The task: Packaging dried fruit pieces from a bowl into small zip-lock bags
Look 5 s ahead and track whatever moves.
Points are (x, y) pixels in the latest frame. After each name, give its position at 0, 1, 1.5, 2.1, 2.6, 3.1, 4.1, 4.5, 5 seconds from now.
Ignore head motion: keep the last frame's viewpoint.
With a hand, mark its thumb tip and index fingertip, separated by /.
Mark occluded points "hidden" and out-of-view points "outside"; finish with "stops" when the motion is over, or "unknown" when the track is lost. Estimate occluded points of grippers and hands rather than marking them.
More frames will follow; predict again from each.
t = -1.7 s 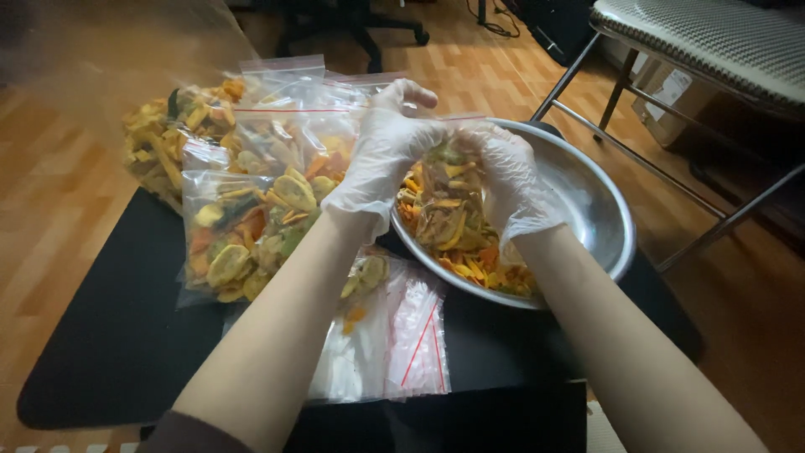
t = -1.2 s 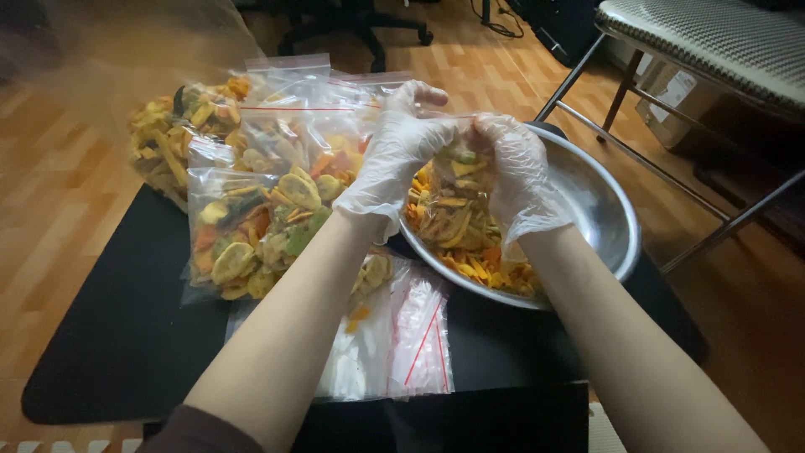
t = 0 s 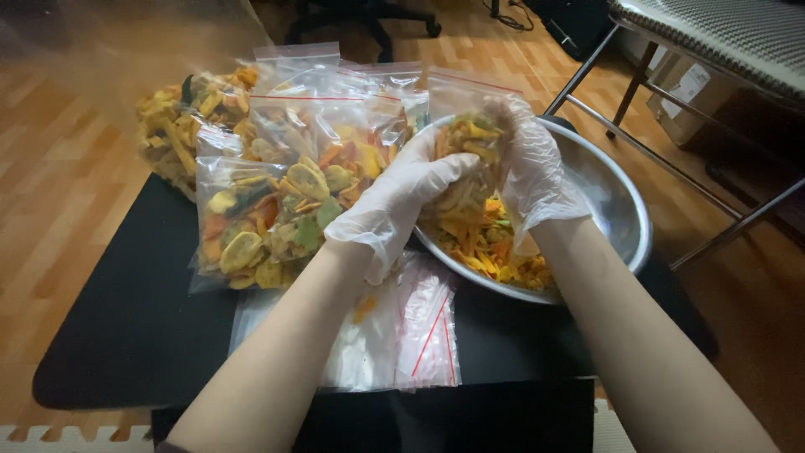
small zip-lock bag filled with dried fruit: (464, 156) (464, 144) (407, 94) (265, 103) (262, 105) (256, 100) stops
empty clear zip-lock bag with red strip: (375, 330) (375, 330) (375, 330) (375, 330) (375, 330) (375, 330) (351, 316) (352, 222) (402, 123)
left hand: (505, 159)/(490, 118) (499, 150)/(480, 136) (427, 85)/(413, 77) (263, 68)/(255, 89) (264, 79)/(217, 62) (448, 259)/(447, 247) (414, 247)/(423, 240) (383, 122)/(394, 144) (438, 75)/(426, 98)
right hand: (480, 103)/(484, 105) (463, 110)/(466, 106) (526, 89)/(485, 108) (495, 101)/(472, 116) (496, 104)/(472, 119) (499, 106)/(471, 121) (486, 114)/(468, 120) (478, 117)/(467, 121) (471, 99)/(473, 108)

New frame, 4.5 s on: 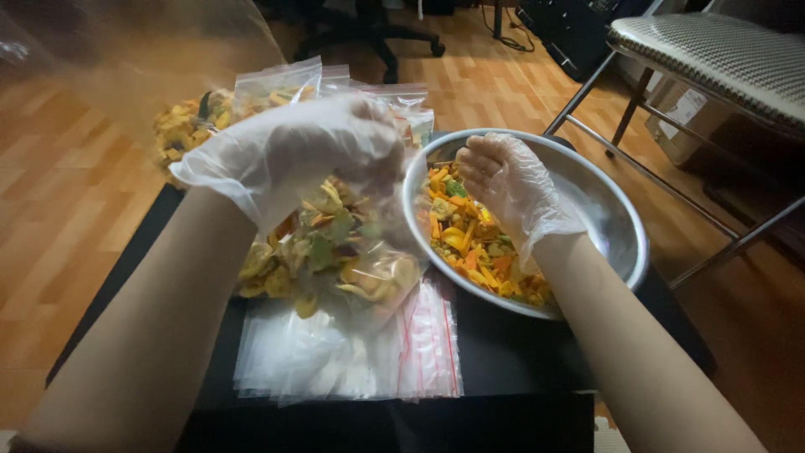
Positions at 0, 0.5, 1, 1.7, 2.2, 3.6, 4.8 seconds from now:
empty clear zip-lock bag with red strip: (362, 237) (410, 144) (441, 152) (445, 156) (445, 153) (445, 151) (458, 151)
left hand: (392, 143)/(402, 164) (443, 100)/(432, 121) (465, 136)/(460, 144) (481, 143)/(470, 150) (483, 135)/(470, 144) (464, 155)/(462, 155) (459, 146)/(464, 151)
right hand: (481, 138)/(470, 141) (474, 123)/(476, 130) (469, 139)/(471, 140) (469, 132)/(476, 143) (469, 133)/(476, 141) (458, 145)/(463, 149) (467, 147)/(473, 150)

